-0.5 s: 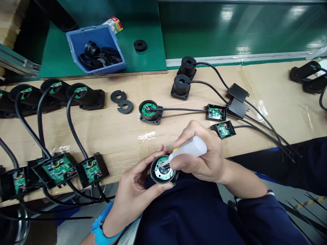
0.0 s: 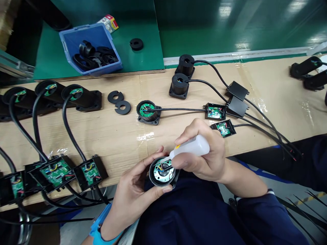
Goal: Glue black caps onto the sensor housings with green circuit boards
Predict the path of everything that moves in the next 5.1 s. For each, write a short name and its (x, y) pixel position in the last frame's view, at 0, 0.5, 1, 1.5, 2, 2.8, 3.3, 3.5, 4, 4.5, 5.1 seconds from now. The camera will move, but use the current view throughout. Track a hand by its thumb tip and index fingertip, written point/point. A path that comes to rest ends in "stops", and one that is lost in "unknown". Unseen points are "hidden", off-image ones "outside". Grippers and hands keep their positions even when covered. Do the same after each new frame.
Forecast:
small white glue bottle: (191, 148) (199, 133) (198, 99) (190, 96) (181, 108) (193, 96) (172, 84) (172, 88) (176, 91) (187, 80) (153, 38)
black sensor housing with cable: (163, 172) (160, 162) (154, 154) stops
black sensor housing with cable: (148, 112) (148, 112) (148, 112) (141, 128) (140, 133) (143, 129) (149, 126) (149, 127) (150, 127) (150, 123) (148, 120)
left hand: (174, 185)/(165, 153) (167, 173)/(159, 147) (155, 119)/(144, 104) (146, 134)/(145, 112) (145, 136)/(144, 122) (151, 136)/(148, 113) (155, 137)/(150, 112) (155, 137)/(150, 111) (156, 136)/(152, 112) (156, 129)/(153, 111) (118, 108)/(122, 109)
right hand: (160, 168)/(175, 151) (186, 135)/(188, 135) (204, 80)/(195, 102) (188, 94)/(185, 101) (164, 116)/(173, 111) (178, 104)/(181, 100) (150, 77)/(167, 96) (148, 83)/(166, 97) (151, 88)/(167, 96) (179, 67)/(183, 86) (147, 45)/(154, 39)

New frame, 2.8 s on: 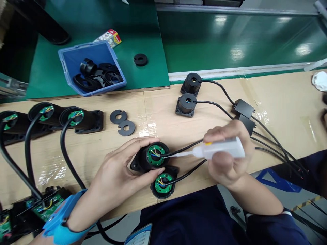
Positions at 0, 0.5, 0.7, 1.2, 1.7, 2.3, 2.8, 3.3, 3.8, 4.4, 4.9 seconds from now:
small white glue bottle: (222, 148) (196, 131) (194, 132) (196, 133) (205, 116) (164, 62) (153, 65) stops
black sensor housing with cable: (164, 183) (164, 183) (164, 183) (164, 183) (164, 183) (164, 183) (164, 183) (164, 183) (168, 179) (169, 177) (169, 177)
black sensor housing with cable: (152, 157) (160, 152) (160, 153) (160, 153) (157, 146) (154, 144) stops
black slotted round cap: (126, 128) (126, 128) (126, 128) (126, 128) (126, 128) (127, 127) (120, 146) (147, 188) (151, 192) (167, 183) (168, 181)
left hand: (162, 167)/(157, 141) (166, 167)/(160, 138) (166, 167)/(160, 138) (167, 166)/(162, 139) (165, 156)/(160, 134) (124, 133)/(126, 130) (124, 152)/(122, 149) (158, 203)/(141, 202) (160, 204)/(153, 200) (176, 203)/(176, 170) (168, 199)/(178, 175)
right hand: (209, 163)/(203, 142) (178, 133)/(186, 137) (172, 134)/(185, 138) (173, 135)/(185, 135) (200, 106)/(198, 116) (155, 68)/(162, 60) (151, 74)/(154, 59) (188, 185)/(185, 168) (188, 173)/(193, 171) (188, 173)/(193, 170) (188, 205)/(189, 190)

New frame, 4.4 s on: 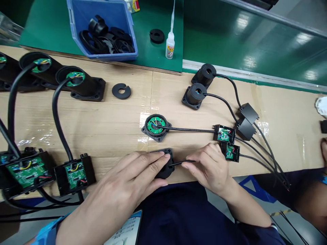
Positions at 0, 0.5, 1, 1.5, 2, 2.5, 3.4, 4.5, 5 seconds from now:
black sensor housing with cable: (156, 127) (156, 127) (156, 127) (156, 127) (156, 127) (156, 127) (156, 127) (149, 130) (149, 132)
black slotted round cap: (121, 91) (121, 91) (121, 91) (121, 91) (122, 90) (149, 103) (140, 133) (148, 135) (146, 136)
left hand: (168, 188)/(174, 156) (159, 183)/(173, 163) (157, 181)/(169, 166) (169, 159)/(181, 153) (128, 97)/(122, 88) (143, 93)/(155, 90) (141, 140)/(145, 111) (151, 129)/(161, 126) (132, 144)/(158, 133)
right hand: (184, 162)/(189, 161) (179, 192)/(182, 179) (167, 182)/(167, 172) (172, 178)/(167, 170) (173, 178)/(166, 172) (173, 180)/(166, 171) (174, 180)/(168, 172) (174, 180)/(167, 172) (157, 196)/(158, 168)

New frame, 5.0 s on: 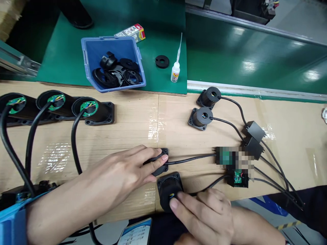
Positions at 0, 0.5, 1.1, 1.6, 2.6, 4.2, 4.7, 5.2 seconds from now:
black sensor housing with cable: (170, 191) (165, 195) (165, 192) (165, 193) (173, 187) hidden outside (174, 202)
black slotted round cap: (171, 195) (165, 199) (165, 195) (165, 196) (174, 189) hidden outside (174, 205)
black slotted round cap: (156, 164) (157, 165) (154, 165) (157, 165) (156, 171) hidden (155, 163) (155, 163)
left hand: (145, 181)/(170, 169) (157, 165)/(172, 155) (154, 158)/(162, 145) (150, 166)/(162, 169) (154, 166)/(167, 168) outside/(64, 220) unknown
right hand: (172, 239)/(171, 205) (155, 209)/(157, 175) (156, 203)/(156, 175) (173, 193)/(158, 174) (165, 221)/(165, 213) (122, 198)/(112, 176) unknown

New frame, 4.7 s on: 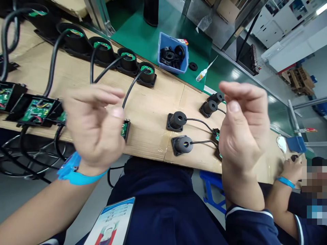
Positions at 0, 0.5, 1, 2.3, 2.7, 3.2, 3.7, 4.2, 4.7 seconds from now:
left hand: (118, 104)/(124, 95) (181, 150)/(197, 138) (183, 148)/(190, 137) (183, 149)/(182, 140) (180, 149)/(181, 153) unknown
right hand: (235, 103)/(225, 86) (186, 159)/(185, 151) (186, 152)/(185, 153) (189, 153)/(186, 154) (190, 154)/(186, 154) (192, 151)/(189, 151) stops

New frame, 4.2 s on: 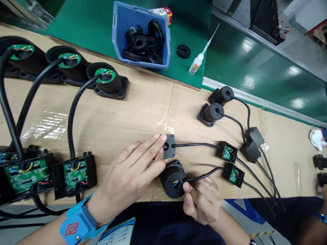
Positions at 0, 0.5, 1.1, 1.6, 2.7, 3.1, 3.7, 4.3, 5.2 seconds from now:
black sensor housing with cable: (174, 180) (175, 180) (172, 183) (172, 183) (180, 180) (179, 179) (175, 180) (175, 180) (182, 152)
black sensor housing with cable: (166, 146) (167, 150) (165, 150) (165, 150) (169, 149) (171, 149) (170, 151) (171, 150) (191, 132)
black slotted round cap: (176, 184) (177, 183) (179, 183) (178, 183) (176, 183) (176, 183) (176, 184) (176, 184) (182, 153)
black slotted round cap: (164, 146) (168, 149) (169, 147) (169, 147) (169, 148) (171, 151) (174, 157) (172, 150) (192, 129)
left hand: (158, 157)/(163, 158) (168, 176)/(153, 136) (169, 197)/(159, 181) (173, 192)/(171, 176) (165, 167)/(173, 148) (170, 158)/(182, 139) (166, 157)/(167, 145) (172, 162)/(178, 136) (178, 165)/(193, 129)
right hand: (190, 194)/(184, 192) (190, 192)/(183, 190) (176, 224)/(172, 194) (172, 193)/(179, 185) (199, 195)/(195, 187) (184, 192)/(186, 184) (196, 197)/(197, 197) (200, 193)/(199, 196) (229, 184)/(241, 174)

